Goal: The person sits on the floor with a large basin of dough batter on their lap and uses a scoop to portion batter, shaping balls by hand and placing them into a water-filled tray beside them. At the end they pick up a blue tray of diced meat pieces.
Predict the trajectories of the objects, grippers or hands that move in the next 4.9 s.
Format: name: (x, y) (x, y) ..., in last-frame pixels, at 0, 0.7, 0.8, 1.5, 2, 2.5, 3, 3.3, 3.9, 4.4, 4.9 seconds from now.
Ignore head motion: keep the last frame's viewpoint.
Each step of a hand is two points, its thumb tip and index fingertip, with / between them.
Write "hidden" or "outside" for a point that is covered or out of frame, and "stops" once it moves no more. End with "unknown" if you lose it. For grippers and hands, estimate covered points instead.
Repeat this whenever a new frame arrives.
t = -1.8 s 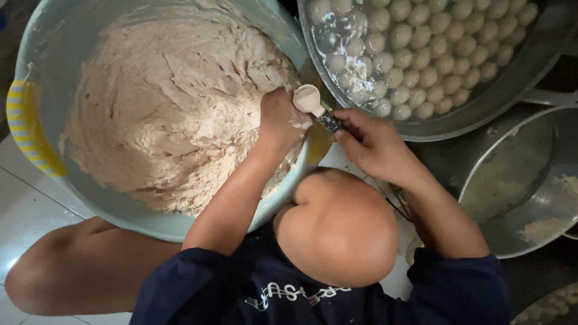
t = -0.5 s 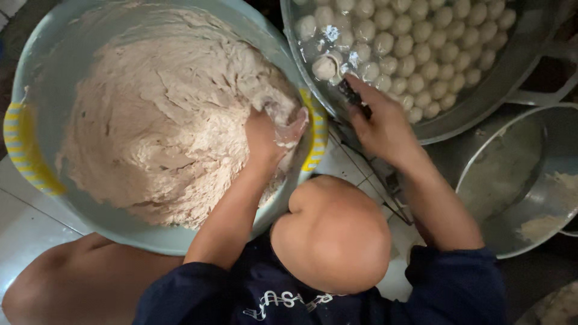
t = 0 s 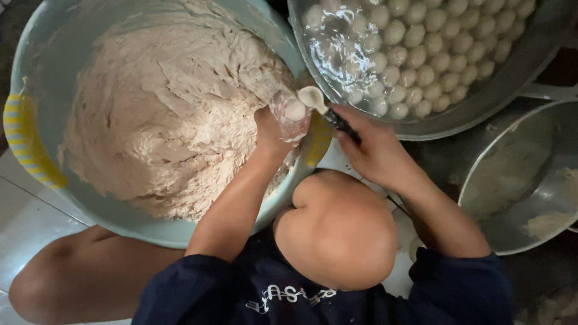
white scoop with dark handle: (324, 109) (354, 50) (351, 44) (314, 112) (365, 66) (319, 114) (375, 62) (326, 109) (366, 61) (322, 120) (357, 69)
left hand: (308, 110)/(297, 104) (292, 107)/(275, 110) (294, 107)/(284, 108) (309, 114)/(301, 106) (303, 97)/(295, 100) (310, 115)/(300, 103) (304, 100)/(295, 104) (314, 113)/(304, 106) (307, 105)/(300, 101) (312, 119)/(303, 113) (251, 116)/(229, 112)
right hand: (340, 137)/(339, 107) (360, 82)/(365, 44) (360, 75)/(369, 46) (338, 136)/(330, 120) (377, 89)/(380, 67) (343, 137)/(334, 120) (383, 87)/(387, 60) (343, 134)/(339, 107) (373, 82)/(375, 59) (340, 144)/(332, 118) (365, 95)/(361, 66)

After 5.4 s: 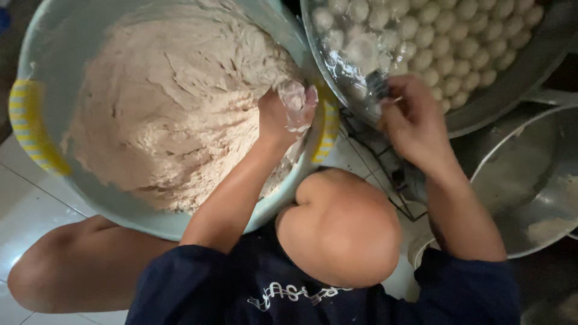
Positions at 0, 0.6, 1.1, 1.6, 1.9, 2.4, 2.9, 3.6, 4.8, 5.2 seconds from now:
white scoop with dark handle: (371, 76) (336, 94) (337, 96) (346, 82) (377, 53) (316, 115) (385, 40) (371, 68) (329, 101) (318, 115)
left hand: (312, 91)/(303, 96) (308, 105)/(287, 99) (312, 97)/(303, 92) (311, 106)/(289, 89) (306, 96)/(299, 98) (308, 119)/(300, 107) (134, 10)/(129, 11) (310, 92)/(299, 99) (312, 101)/(300, 94) (308, 112)/(296, 97)
right hand: (379, 104)/(382, 88) (357, 117)/(349, 97) (358, 122)/(356, 100) (362, 111)/(361, 86) (383, 87)/(384, 62) (338, 137)/(328, 112) (391, 66)/(402, 37) (382, 98)/(382, 79) (349, 128)/(347, 97) (340, 138)/(328, 113)

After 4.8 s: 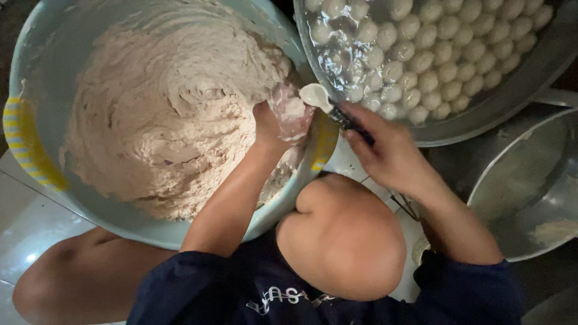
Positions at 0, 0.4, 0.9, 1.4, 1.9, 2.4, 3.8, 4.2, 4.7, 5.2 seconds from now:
white scoop with dark handle: (329, 107) (317, 121) (334, 106) (312, 118) (355, 66) (333, 106) (317, 124) (360, 59) (380, 61) (321, 120)
left hand: (312, 105)/(299, 98) (307, 115)/(296, 100) (291, 97)/(284, 93) (303, 114)/(296, 106) (293, 112)/(275, 98) (311, 103)/(301, 98) (307, 123)/(298, 108) (299, 129)/(269, 137) (306, 100)/(299, 105) (310, 117)/(298, 102)
right hand: (350, 134)/(347, 103) (341, 143)/(328, 118) (351, 132)/(347, 107) (336, 142)/(327, 113) (369, 93)/(366, 62) (355, 132)/(352, 107) (342, 148)/(330, 122) (364, 92)/(370, 57) (388, 95)/(384, 79) (347, 141)/(334, 123)

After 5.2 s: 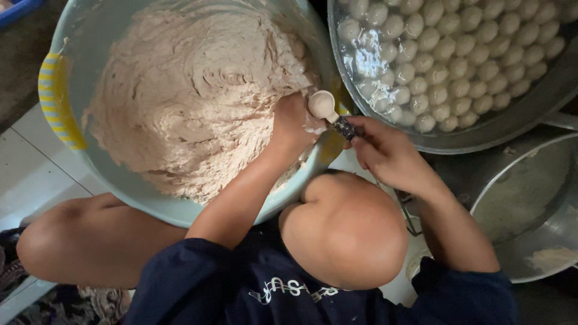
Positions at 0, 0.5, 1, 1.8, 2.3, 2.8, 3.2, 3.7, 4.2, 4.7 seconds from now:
white scoop with dark handle: (334, 118) (397, 68) (332, 119) (387, 79) (332, 120) (376, 66) (352, 109) (340, 115) (373, 95) (337, 112)
left hand: (322, 117)/(313, 101) (319, 100)/(313, 91) (324, 120)/(314, 107) (319, 98)/(311, 105) (323, 121)/(314, 109) (317, 111)/(305, 105) (329, 106)/(316, 106) (322, 117)/(305, 98) (321, 103)/(314, 97) (322, 111)/(312, 103)
right hand: (356, 141)/(346, 123) (398, 102)/(400, 73) (352, 145)/(343, 117) (390, 107)/(395, 85) (352, 144)/(346, 121) (380, 96)/(393, 75) (371, 133)/(373, 115) (362, 140)/(357, 123) (387, 122)/(386, 102) (357, 131)/(346, 116)

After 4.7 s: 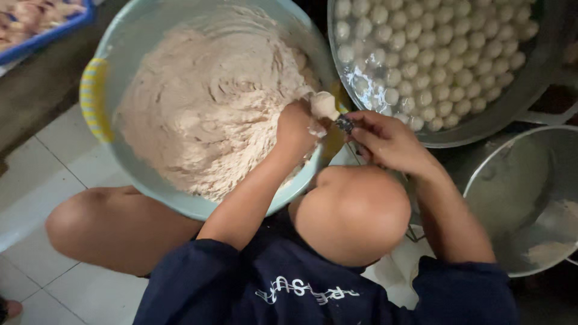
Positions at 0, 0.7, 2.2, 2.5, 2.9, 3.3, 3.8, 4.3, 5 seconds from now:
white scoop with dark handle: (336, 116) (415, 31) (424, 73) (352, 127) (337, 136) (389, 101) (408, 101) (349, 133) (402, 99)
left hand: (323, 119)/(313, 113) (164, 105)/(136, 110) (330, 114)/(317, 112) (335, 126)/(321, 118) (330, 127)/(321, 119) (308, 137)/(273, 128) (326, 116)/(318, 118) (333, 133)/(328, 129) (329, 118)/(319, 121)
right hand: (354, 132)/(344, 121) (416, 52)/(419, 45) (422, 88)/(429, 77) (371, 143)/(367, 133) (347, 153)/(341, 135) (392, 121)/(399, 96) (408, 118)/(415, 105) (359, 153)/(356, 131) (403, 122)/(408, 101)

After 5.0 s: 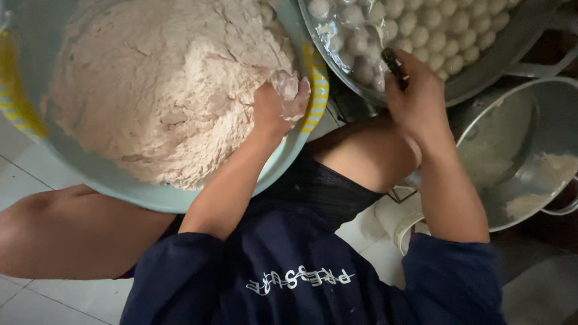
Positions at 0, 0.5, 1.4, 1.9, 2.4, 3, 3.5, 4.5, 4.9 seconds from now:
white scoop with dark handle: (385, 52) (320, 101) (332, 85) (355, 64) (330, 87) (362, 48) (364, 57) (353, 70) (324, 97)
left hand: (305, 81)/(295, 85) (303, 100)/(294, 90) (308, 85)/(296, 81) (299, 87)/(276, 84) (305, 84)/(296, 83) (290, 97)/(271, 82) (306, 79)/(296, 82) (306, 79)/(297, 76) (311, 95)/(300, 87)
right hand: (386, 80)/(391, 54) (333, 121)/(325, 98) (344, 113)/(338, 89) (363, 95)/(361, 61) (346, 112)/(343, 84) (370, 75)/(369, 42) (375, 77)/(377, 61) (366, 90)/(366, 69) (336, 118)/(329, 96)

